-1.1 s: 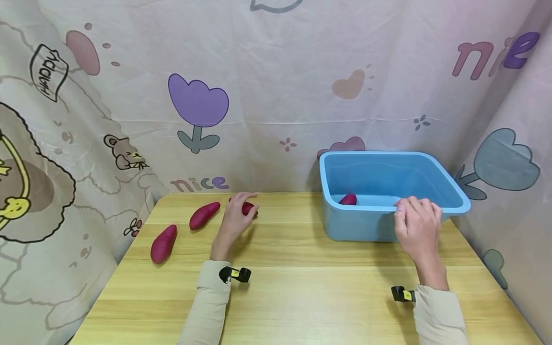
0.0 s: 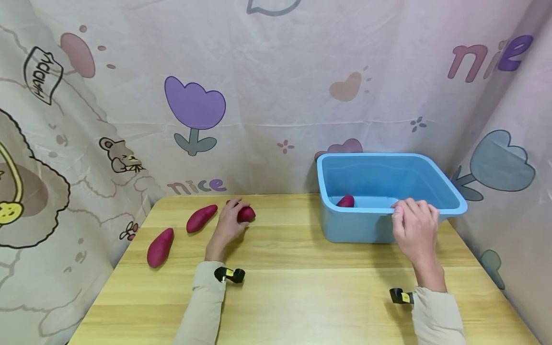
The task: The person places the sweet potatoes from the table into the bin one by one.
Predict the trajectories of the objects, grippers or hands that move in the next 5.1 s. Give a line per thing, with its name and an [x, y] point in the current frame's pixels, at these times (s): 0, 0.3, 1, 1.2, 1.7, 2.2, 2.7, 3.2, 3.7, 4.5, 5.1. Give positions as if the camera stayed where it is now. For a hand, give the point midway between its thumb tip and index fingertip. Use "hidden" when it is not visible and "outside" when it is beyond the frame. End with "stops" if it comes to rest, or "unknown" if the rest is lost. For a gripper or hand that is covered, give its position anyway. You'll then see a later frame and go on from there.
purple-red sweet potato: [243, 213] [243, 214] [241, 213] [240, 213] [238, 211] [238, 207] [238, 204] [239, 202] [245, 201] [249, 197] [255, 194]
left hand: [242, 215] [240, 215] [240, 214] [239, 213] [237, 209] [236, 207] [238, 203] [239, 200] [245, 199] [249, 194] [255, 193]

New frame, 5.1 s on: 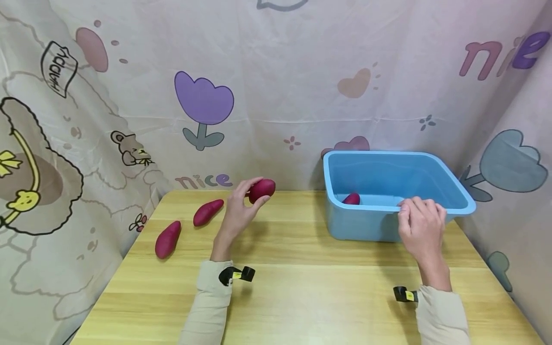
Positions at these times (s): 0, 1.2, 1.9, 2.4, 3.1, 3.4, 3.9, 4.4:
purple-red sweet potato: [261, 190] [282, 190] [297, 189] [308, 188] [322, 185] [329, 185] [338, 184] [344, 184]
left hand: [261, 189] [283, 188] [299, 189] [309, 187] [324, 185] [330, 185] [339, 185] [345, 186]

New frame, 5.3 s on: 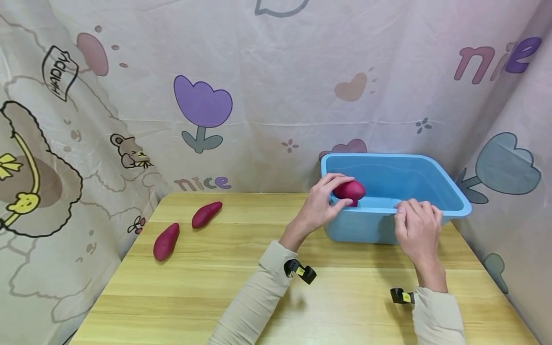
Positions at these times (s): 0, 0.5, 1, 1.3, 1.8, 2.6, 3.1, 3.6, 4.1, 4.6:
left hand: [350, 192] [350, 194] [348, 197] [339, 199] [319, 204] [291, 205] [284, 203] [277, 203] [263, 199] [251, 197]

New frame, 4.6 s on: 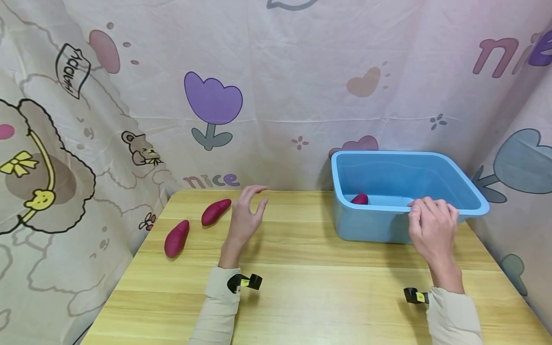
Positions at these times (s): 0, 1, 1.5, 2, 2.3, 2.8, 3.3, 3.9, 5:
long purple-red sweet potato: [216, 211] [216, 211] [216, 211] [216, 211] [215, 210] [216, 210] [216, 210] [216, 209] [223, 201]
left hand: [262, 195] [238, 194] [229, 197] [214, 201] [211, 204] [211, 209] [209, 210] [209, 209] [215, 200]

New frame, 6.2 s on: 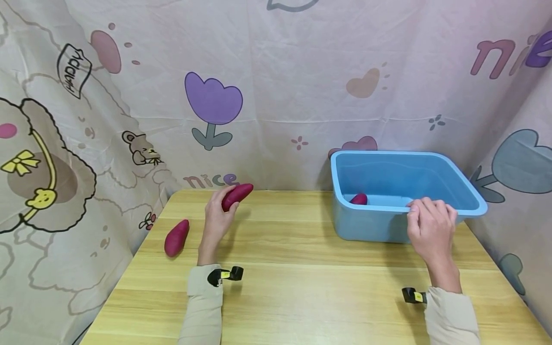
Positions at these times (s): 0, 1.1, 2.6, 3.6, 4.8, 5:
long purple-red sweet potato: [235, 196] [252, 196] [266, 196] [278, 198] [300, 196] [305, 193]
left hand: [230, 195] [247, 195] [261, 196] [273, 198] [297, 196] [301, 194]

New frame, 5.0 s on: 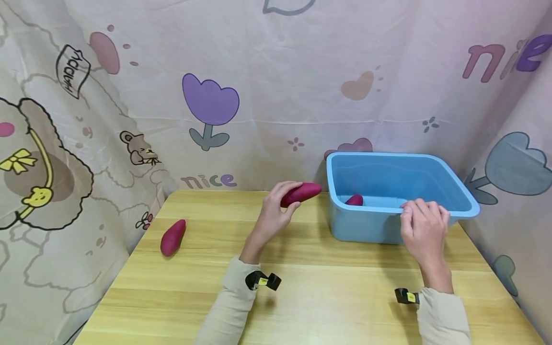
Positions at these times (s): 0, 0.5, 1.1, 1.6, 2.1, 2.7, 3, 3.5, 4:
long purple-red sweet potato: [300, 194] [307, 189] [322, 185] [332, 182] [345, 181] [354, 184] [354, 187] [354, 192] [358, 204]
left hand: [296, 194] [303, 189] [318, 186] [330, 182] [341, 182] [349, 184] [350, 185] [356, 191] [350, 193]

